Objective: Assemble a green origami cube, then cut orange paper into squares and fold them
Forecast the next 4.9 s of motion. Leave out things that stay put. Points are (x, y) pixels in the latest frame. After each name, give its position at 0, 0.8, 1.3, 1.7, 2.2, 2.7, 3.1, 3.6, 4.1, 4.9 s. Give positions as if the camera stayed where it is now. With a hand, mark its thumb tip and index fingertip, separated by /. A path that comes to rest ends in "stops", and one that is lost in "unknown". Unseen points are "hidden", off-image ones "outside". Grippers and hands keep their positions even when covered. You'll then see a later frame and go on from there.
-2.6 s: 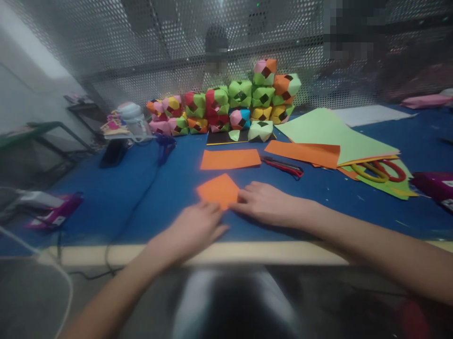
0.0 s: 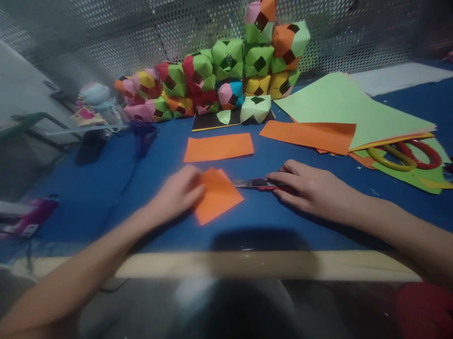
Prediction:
orange paper: (214, 195) (217, 192) stops
red and black utility knife: (273, 185) (279, 195) (282, 186) (283, 187) (283, 191) (283, 194) (282, 199) (282, 199) (282, 203) (276, 208)
left hand: (203, 185)/(201, 183) (235, 208)/(239, 187) (237, 201)/(240, 182) (236, 201)/(239, 182) (237, 201)/(240, 183) (237, 201)/(241, 183) (239, 200)/(237, 177) (230, 193)/(230, 190) stops
right hand: (277, 189)/(266, 180) (284, 196)/(269, 187) (286, 191)/(271, 183) (286, 193)/(272, 186) (285, 197)/(270, 188) (284, 200)/(270, 192) (283, 205)/(268, 195) (283, 205)/(269, 196) (284, 209)/(269, 200) (282, 216)/(264, 205)

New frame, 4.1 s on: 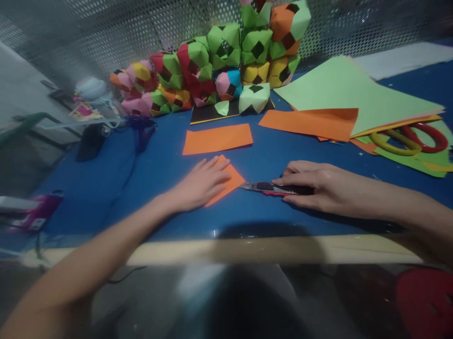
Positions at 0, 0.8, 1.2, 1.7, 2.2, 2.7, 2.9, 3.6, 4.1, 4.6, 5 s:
orange paper: (218, 181) (218, 180) (218, 181) (218, 181) (218, 181) (218, 182) (218, 182) (218, 182) (215, 178) (211, 180) (205, 175)
red and black utility knife: (279, 189) (272, 194) (269, 196) (263, 200) (253, 203) (248, 207) (246, 208) (245, 209) (294, 153) (291, 152) (283, 155)
left hand: (228, 184)/(229, 182) (227, 184)/(229, 182) (228, 184)/(229, 183) (227, 185)/(230, 183) (227, 185)/(230, 182) (227, 186)/(230, 183) (227, 186)/(231, 182) (227, 186)/(231, 181) (229, 196)/(224, 175) (222, 195)/(220, 185) (209, 189)/(210, 192)
right hand: (282, 196)/(267, 189) (279, 202)/(262, 194) (276, 204)/(259, 196) (271, 207)/(254, 197) (264, 210)/(248, 201) (260, 213)/(247, 209) (257, 214)/(250, 213) (263, 213)/(245, 207) (301, 158)/(296, 154) (292, 153)/(290, 148) (268, 154)/(264, 152)

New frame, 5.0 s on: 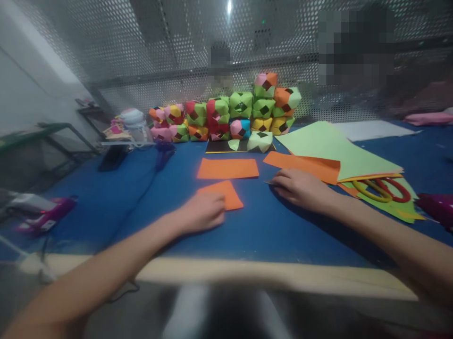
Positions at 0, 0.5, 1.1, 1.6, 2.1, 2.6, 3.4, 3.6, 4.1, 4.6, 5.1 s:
orange paper: (220, 197) (207, 184) (184, 165) stops
orange paper: (228, 169) (230, 163) (226, 184) (224, 192) (244, 191) (227, 207) stops
red and black utility knife: (288, 188) (294, 191) (302, 195) stops
left hand: (220, 211)/(219, 214) (209, 189)/(213, 192) (192, 172)/(194, 176) (204, 182)/(209, 181) (221, 201)/(222, 207) (216, 186)/(214, 188) (212, 201)/(220, 192) (212, 201)/(220, 193) (212, 201)/(221, 193) (213, 201)/(221, 193) (222, 209)/(222, 214)
right hand: (274, 186)/(269, 184) (255, 166)/(254, 171) (259, 189)/(253, 191) (260, 189)/(252, 194) (263, 174)/(264, 169) (237, 217)/(230, 217) (232, 230)/(229, 231) (231, 231)/(229, 233) (238, 233)/(229, 234) (246, 230)/(233, 236) (241, 235)/(233, 236)

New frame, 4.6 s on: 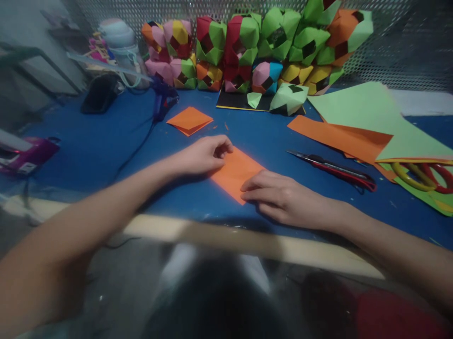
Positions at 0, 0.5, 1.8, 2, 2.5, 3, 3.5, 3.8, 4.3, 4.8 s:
orange paper: (238, 174) (240, 172) (234, 174) (235, 174) (234, 173) (234, 174) (235, 175) (235, 173) (236, 166) (238, 163)
red and black utility knife: (333, 169) (333, 169) (333, 169) (333, 169) (333, 169) (333, 169) (333, 169) (333, 169) (324, 160) (309, 157)
left hand: (221, 164)/(230, 156) (232, 174)/(231, 179) (234, 196)/(232, 201) (235, 197)/(233, 201) (236, 196)/(234, 200) (240, 195)/(234, 198) (243, 198)/(233, 199) (248, 205)/(235, 198) (204, 162)/(208, 170) (234, 179)/(235, 156)
right hand: (258, 200)/(241, 204) (252, 204)/(240, 203) (245, 162)/(238, 168) (262, 173)/(252, 173) (252, 177)/(245, 164) (236, 177)/(230, 152) (272, 204)/(261, 173) (284, 174)/(277, 166) (313, 168)/(303, 157) (303, 162)/(290, 155)

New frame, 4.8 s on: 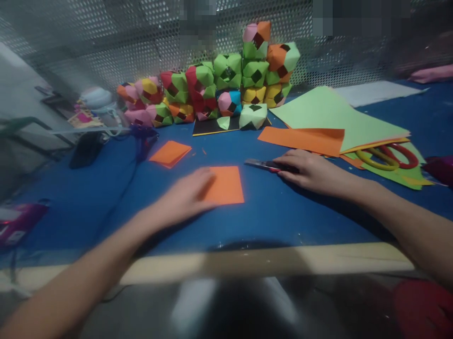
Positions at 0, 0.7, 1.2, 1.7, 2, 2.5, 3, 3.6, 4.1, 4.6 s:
orange paper: (220, 186) (228, 184) (230, 184) (229, 185) (230, 186) hidden hidden (230, 185) stops
red and black utility knife: (277, 168) (278, 172) (290, 179) (293, 178) (293, 179) (292, 184) (292, 188) (293, 191) (289, 195) (286, 198)
left hand: (219, 202)/(217, 179) (226, 200)/(223, 180) (226, 198)/(222, 182) (240, 182)/(245, 174) (240, 184)/(244, 174) unknown
right hand: (278, 171)/(267, 166) (279, 176)/(266, 171) (290, 183)/(271, 182) (291, 182)/(272, 182) (293, 183)/(273, 185) (293, 189)/(274, 188) (292, 195)/(271, 190) (290, 200)/(270, 194) (289, 203)/(270, 199) (286, 205)/(265, 201)

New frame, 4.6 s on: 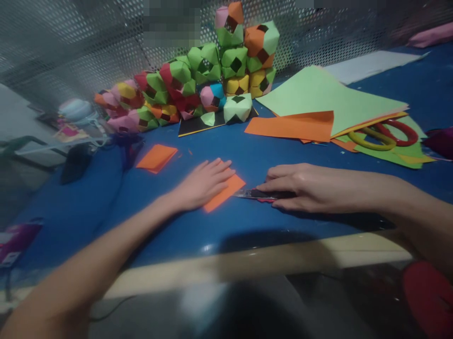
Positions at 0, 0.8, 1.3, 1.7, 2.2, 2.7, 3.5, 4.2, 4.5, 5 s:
red and black utility knife: (267, 196) (259, 202) (253, 207) (250, 208) (248, 210) (245, 213) (256, 176) (271, 159) (269, 161) (282, 164)
right hand: (271, 202)/(253, 199) (263, 210)/(242, 204) (257, 215)/(238, 208) (254, 217)/(234, 211) (252, 219)/(233, 214) (249, 222)/(233, 218) (262, 185)/(247, 179) (262, 165)/(255, 163) (255, 173)/(248, 171) (225, 167)/(216, 158)

